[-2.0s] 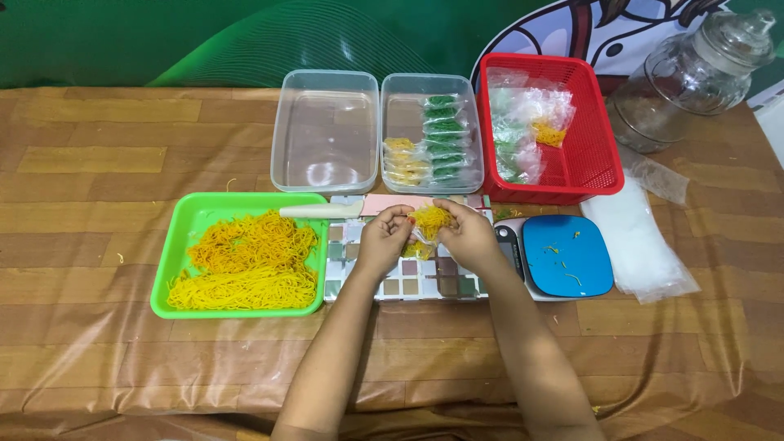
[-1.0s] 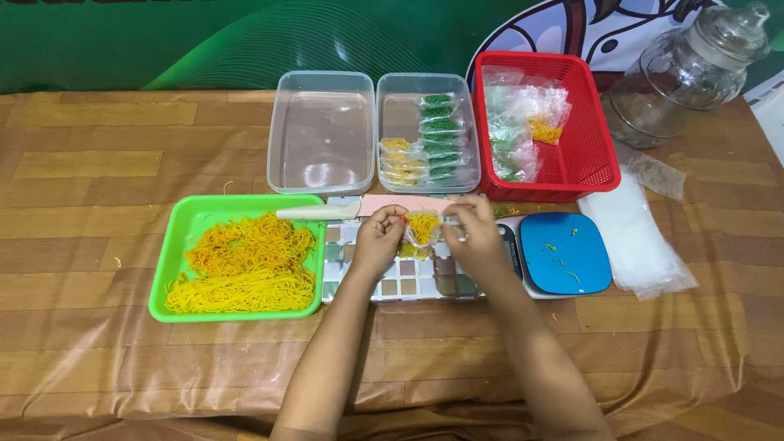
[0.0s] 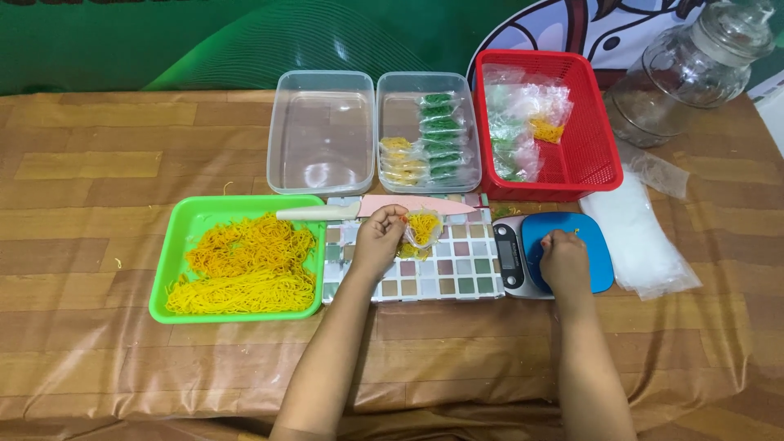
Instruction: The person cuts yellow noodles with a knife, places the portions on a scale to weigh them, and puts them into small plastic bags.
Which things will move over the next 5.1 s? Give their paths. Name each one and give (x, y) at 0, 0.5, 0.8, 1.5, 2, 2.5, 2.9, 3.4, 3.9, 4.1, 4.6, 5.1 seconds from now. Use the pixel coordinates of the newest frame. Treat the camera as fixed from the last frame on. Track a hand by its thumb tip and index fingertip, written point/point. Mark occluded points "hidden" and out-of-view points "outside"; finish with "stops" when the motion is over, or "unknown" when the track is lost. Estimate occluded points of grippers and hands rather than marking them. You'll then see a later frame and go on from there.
left hand: (402, 220)/(407, 213) (404, 220)/(408, 213) (405, 220)/(409, 215) (406, 222)/(411, 218) (405, 220)/(409, 217) (404, 219)/(408, 215) (404, 219)/(407, 215) (404, 221)/(405, 215) (401, 220)/(404, 217) (414, 225)/(408, 212) (419, 237)/(410, 219) (412, 231)/(411, 221)
right hand: (544, 238)/(547, 239) (443, 234)/(443, 229) (432, 233)/(448, 207) (441, 225)/(436, 211) (439, 222)/(438, 213) (438, 229)/(436, 219) (435, 243)/(438, 236) (449, 240)/(438, 224) (441, 236)/(437, 230) (443, 237)/(437, 230) (440, 252)/(444, 241) (420, 255)/(437, 233)

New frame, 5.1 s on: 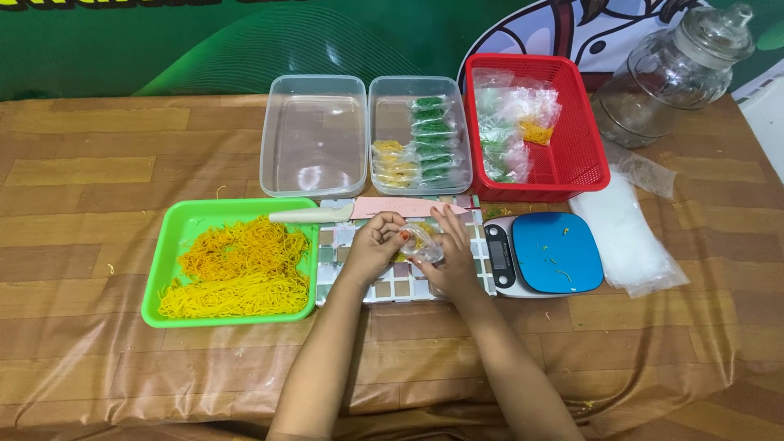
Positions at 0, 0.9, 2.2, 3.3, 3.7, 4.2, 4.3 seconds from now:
left hand: (406, 234)/(405, 225) (387, 225)/(380, 214) (409, 239)/(413, 232) (414, 246)/(416, 245) (401, 241)/(403, 242) stops
right hand: (415, 258)/(431, 236) (433, 241)/(429, 228) (418, 258)/(424, 225) (440, 244)/(437, 234) (471, 223)/(477, 223) (438, 238)/(447, 203) (433, 244)/(440, 207)

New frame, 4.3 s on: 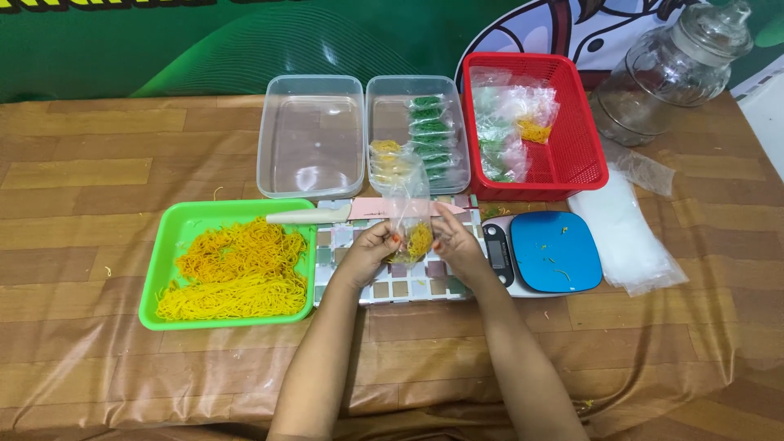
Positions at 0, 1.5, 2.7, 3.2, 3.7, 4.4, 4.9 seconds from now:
small plastic bag of yellow noodles: (413, 229) (419, 230) (424, 239) (420, 238) (420, 244) (419, 238) (421, 232)
left hand: (399, 239)/(400, 238) (402, 231)/(406, 220) (410, 241)/(411, 218) (407, 241)/(409, 234) (424, 261)/(419, 235) (418, 252)/(415, 225) (408, 241)/(407, 240)
right hand: (430, 243)/(437, 206) (431, 243)/(427, 235) (444, 235)/(445, 223) (436, 235)/(434, 231) (442, 240)/(441, 236) (430, 245)/(428, 228) (436, 239)/(439, 223)

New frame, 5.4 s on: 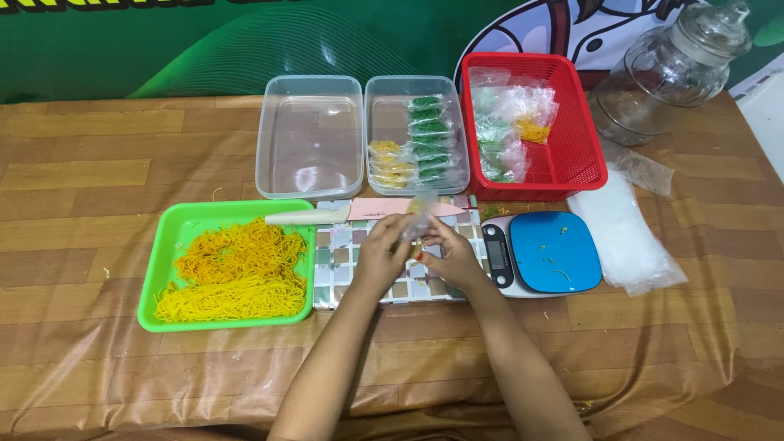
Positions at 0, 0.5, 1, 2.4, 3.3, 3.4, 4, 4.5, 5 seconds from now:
small plastic bag of yellow noodles: (419, 217) (422, 216) (417, 233) (422, 248) (418, 241) (418, 242) (413, 218) (392, 134) (400, 128)
left hand: (408, 240)/(411, 218) (426, 255)/(428, 242) (400, 229)/(393, 206) (405, 232)/(404, 228) (407, 252)/(406, 215) (408, 254)/(411, 219) (403, 237)/(404, 217) (373, 143)/(374, 130) (377, 136)/(384, 122)
right hand: (417, 256)/(423, 218) (436, 230)/(430, 222) (434, 236)/(429, 225) (451, 227)/(442, 232) (433, 237)/(430, 235) (432, 238)/(429, 236) (444, 232)/(440, 219) (423, 242)/(426, 221) (426, 246)/(427, 225)

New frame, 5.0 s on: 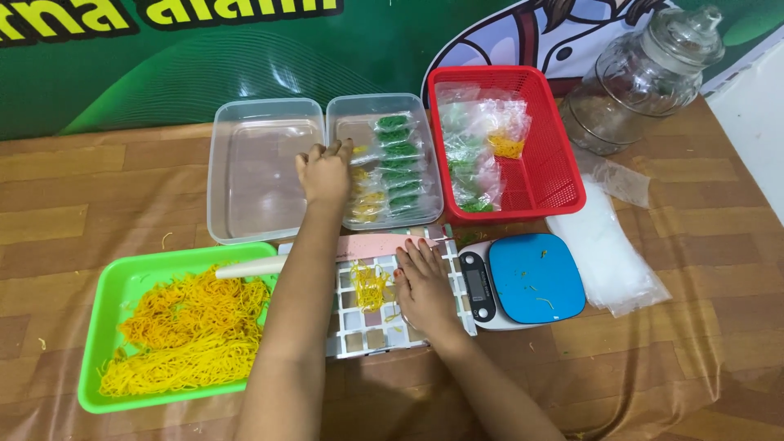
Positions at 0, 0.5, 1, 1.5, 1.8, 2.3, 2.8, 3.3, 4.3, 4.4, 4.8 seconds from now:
small plastic bag of yellow noodles: (361, 153) (366, 158) (344, 157) stops
small pile of cut yellow noodles: (370, 287) (370, 287) (370, 287) (370, 287) (365, 275) (369, 270) (365, 272) (365, 272) (365, 272) (365, 272) (359, 273)
pinch of yellow noodles: hidden hidden hidden hidden hidden hidden hidden (263, 270) (333, 275) (329, 274) (343, 274)
left hand: (340, 159)/(347, 143) (347, 165)/(353, 146) (350, 186)/(362, 163) (344, 252)/(345, 234) (349, 262)/(341, 248) (350, 266)/(355, 255) (259, 291)/(247, 261) (256, 279)/(254, 262) (321, 290)/(330, 256) (307, 286)/(315, 258) (327, 275)/(331, 256)
right hand: (399, 273)/(399, 250) (397, 274)/(397, 250) (397, 272)/(396, 250) (383, 276)/(386, 250) (371, 304)/(373, 260) (389, 267)/(386, 251) (386, 267)/(386, 246) (387, 267)/(385, 251) stops

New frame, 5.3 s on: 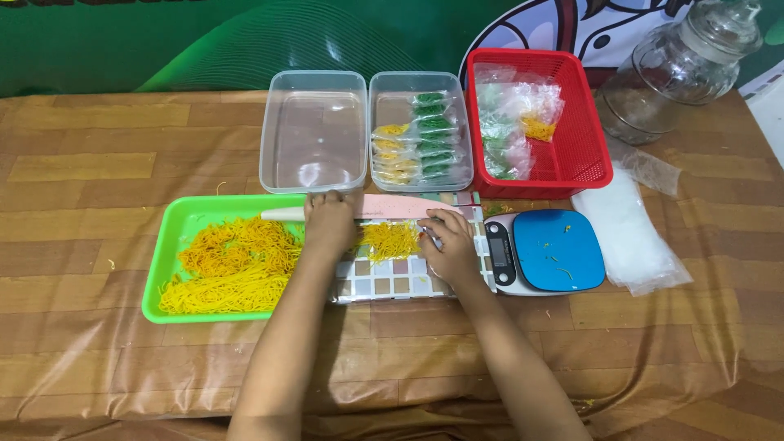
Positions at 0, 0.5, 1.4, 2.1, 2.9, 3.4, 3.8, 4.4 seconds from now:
pink knife with white handle: (360, 208) (347, 205) (342, 243) (343, 258) (342, 236) (371, 206) (371, 199) (371, 200)
small pile of cut yellow noodles: (392, 240) (392, 240) (380, 240) (365, 240) (385, 246) (392, 245) stops
left hand: (355, 233)/(352, 198) (338, 227)/(339, 188) (346, 236)/(337, 247) (349, 253)/(338, 259) (347, 230)/(339, 236) (365, 216)/(375, 197) (372, 213)/(378, 192) (301, 257)/(304, 232)
right hand: (425, 238)/(422, 224) (428, 236)/(427, 222) (393, 271)/(387, 245) (360, 249)/(361, 221) (402, 240)/(399, 221) (423, 240)/(424, 229) (414, 250)/(420, 228) (418, 245)/(420, 231)

